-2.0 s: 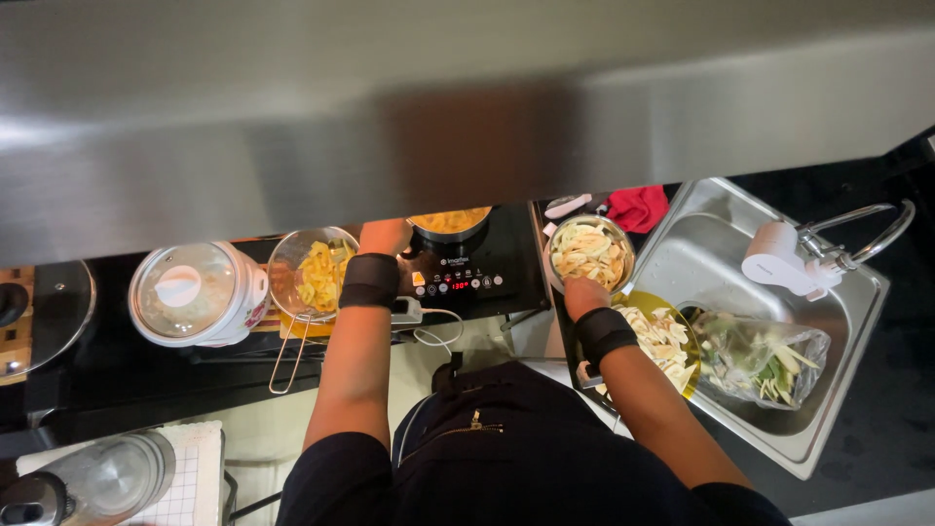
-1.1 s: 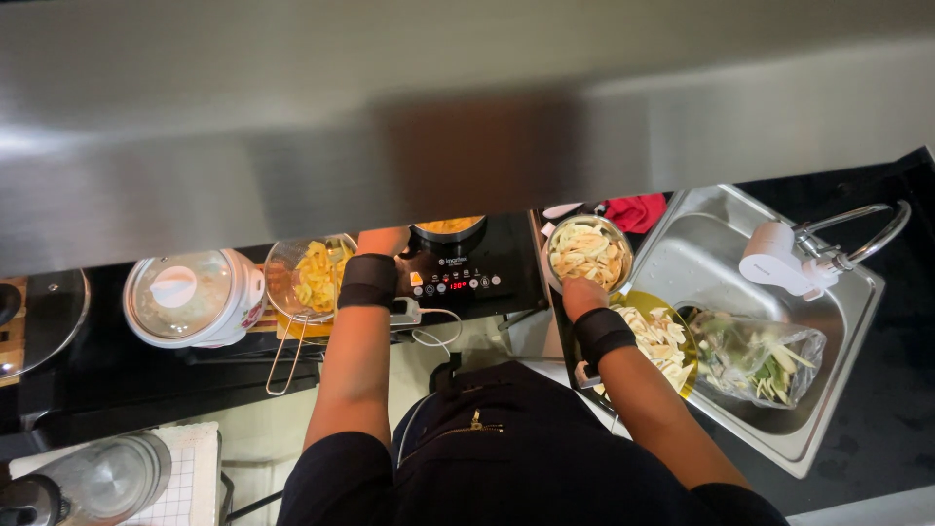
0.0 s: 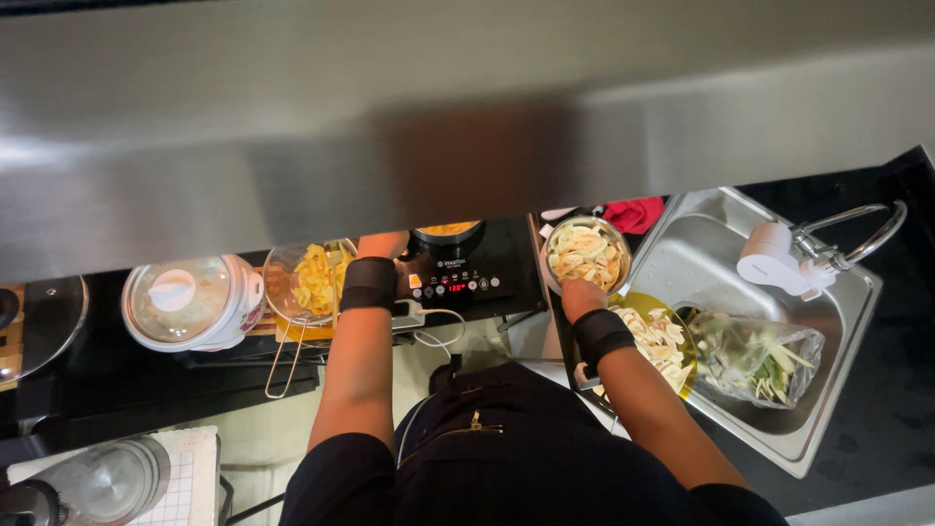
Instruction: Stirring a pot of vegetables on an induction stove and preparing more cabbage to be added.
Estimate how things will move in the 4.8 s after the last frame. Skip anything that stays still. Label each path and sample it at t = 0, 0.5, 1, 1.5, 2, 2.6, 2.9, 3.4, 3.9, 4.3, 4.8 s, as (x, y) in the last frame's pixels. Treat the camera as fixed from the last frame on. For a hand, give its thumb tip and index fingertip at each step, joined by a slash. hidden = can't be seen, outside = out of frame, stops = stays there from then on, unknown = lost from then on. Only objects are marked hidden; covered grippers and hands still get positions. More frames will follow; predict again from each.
wooden spatula: hidden hidden hidden hidden hidden hidden hidden (419, 235) (395, 232) (405, 224) (419, 224)
left hand: (401, 206)/(399, 185) (420, 205)/(409, 184) (424, 200)/(408, 171) (363, 195)/(347, 166) (335, 217)/(321, 189) (405, 205)/(392, 182) (393, 223)/(383, 203) (391, 253)/(400, 240) (378, 257)/(384, 235) (391, 251)/(390, 232) (402, 247)/(406, 237)

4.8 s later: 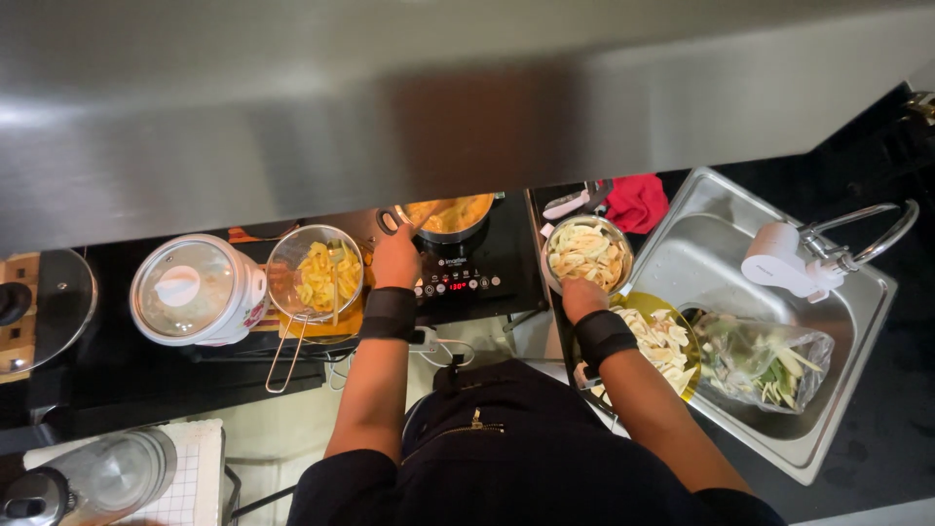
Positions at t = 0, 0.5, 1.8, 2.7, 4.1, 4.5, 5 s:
wooden spatula: (425, 218) (434, 211) (414, 218) (420, 222) (424, 225) (414, 196) (422, 208)
left hand: (408, 241)/(412, 230) (410, 238)/(414, 231) (392, 224)/(389, 227) (405, 232)/(401, 233) (403, 244)/(404, 234) (404, 218)/(412, 196) (404, 218)/(406, 217)

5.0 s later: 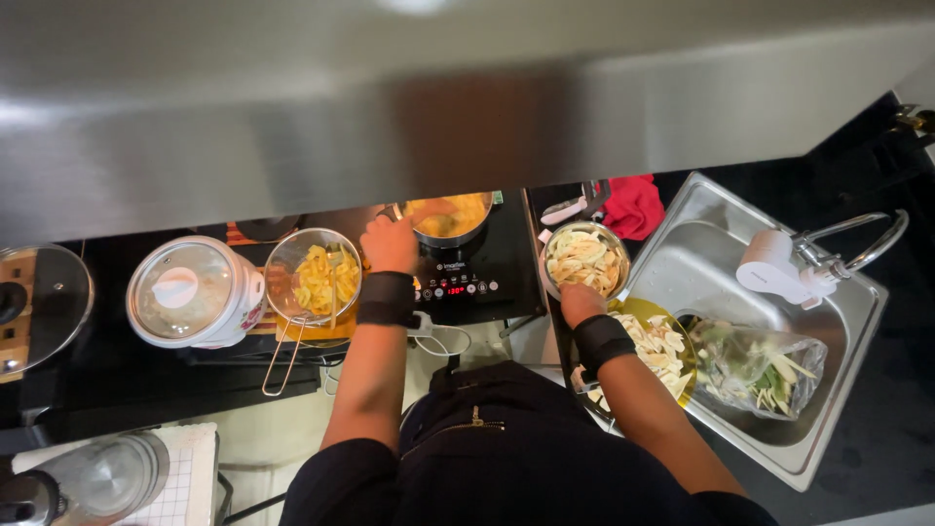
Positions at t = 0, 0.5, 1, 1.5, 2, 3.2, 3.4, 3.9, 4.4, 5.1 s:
wooden spatula: (421, 215) (405, 239) (413, 252) (414, 251) (416, 250) (416, 251) (416, 250) (416, 250) (413, 243) hidden
left hand: (403, 225)/(405, 223) (395, 268)/(393, 252) (400, 282)/(400, 272) (401, 289)/(401, 273) (403, 292)/(403, 273) (404, 292)/(403, 272) (400, 293)/(403, 271) (397, 288)/(402, 268) (394, 272)/(394, 257) (421, 180)/(412, 155)

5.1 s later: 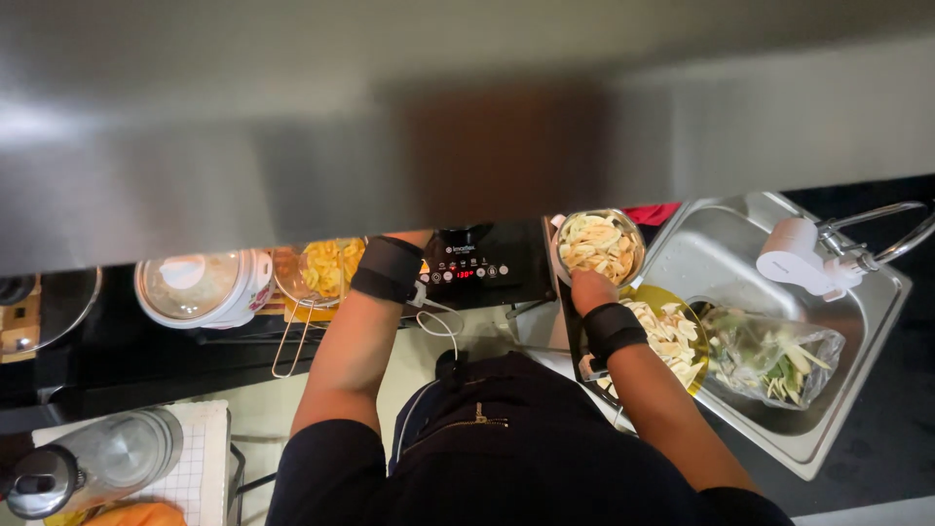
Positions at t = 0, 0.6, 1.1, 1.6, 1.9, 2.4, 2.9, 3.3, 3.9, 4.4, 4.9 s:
wooden spatula: hidden hidden hidden hidden hidden (401, 253) (400, 260) (399, 266) (408, 221) hidden hidden
left hand: (432, 167)/(422, 141) (417, 160)/(408, 135) (411, 166)/(403, 146) (412, 185)/(407, 153) (419, 205)/(421, 187) (399, 254)/(393, 255) (393, 283)/(379, 267) (393, 287)/(391, 270) (381, 248)/(393, 227) (441, 169)/(434, 143) (465, 158)/(461, 131)
right hand: (578, 279)/(577, 282) (579, 278)/(578, 280) (579, 275)/(576, 277) (574, 275)/(575, 280) (574, 280)/(573, 283) (575, 281)/(575, 284) (576, 273)/(591, 243) (570, 278)/(572, 277) stops

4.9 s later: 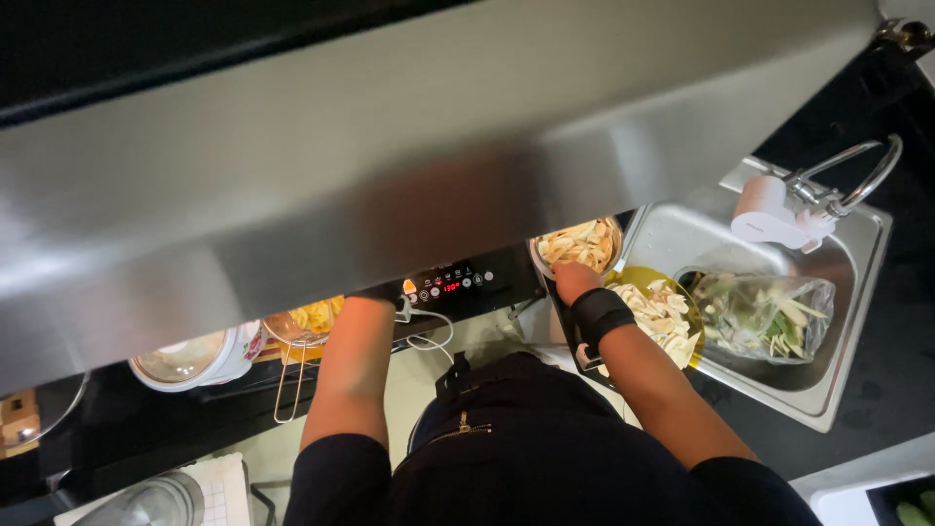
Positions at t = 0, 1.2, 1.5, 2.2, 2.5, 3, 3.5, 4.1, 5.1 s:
left hand: (418, 178)/(411, 153) (399, 198)/(398, 171) (419, 185)/(412, 162) (427, 179)/(407, 155) (409, 182)/(390, 156) (414, 177)/(403, 154) (397, 189)/(391, 166) (394, 212)/(383, 179) (402, 205)/(391, 186)

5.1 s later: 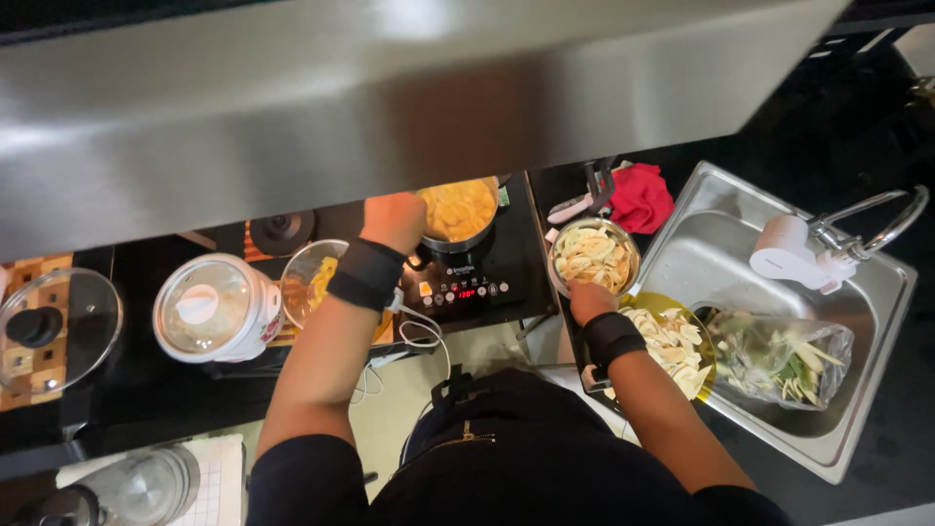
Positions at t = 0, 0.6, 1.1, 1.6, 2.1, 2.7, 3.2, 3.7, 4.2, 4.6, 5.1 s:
left hand: (422, 206)/(412, 187) (427, 247)/(434, 230) (423, 242)/(428, 221) (429, 216)/(430, 200) (424, 225)/(427, 207) (428, 191)/(424, 171) (402, 173)/(397, 156) (414, 178)/(413, 161) (414, 188)/(410, 166) (408, 176)/(406, 156) (421, 187)/(419, 177)

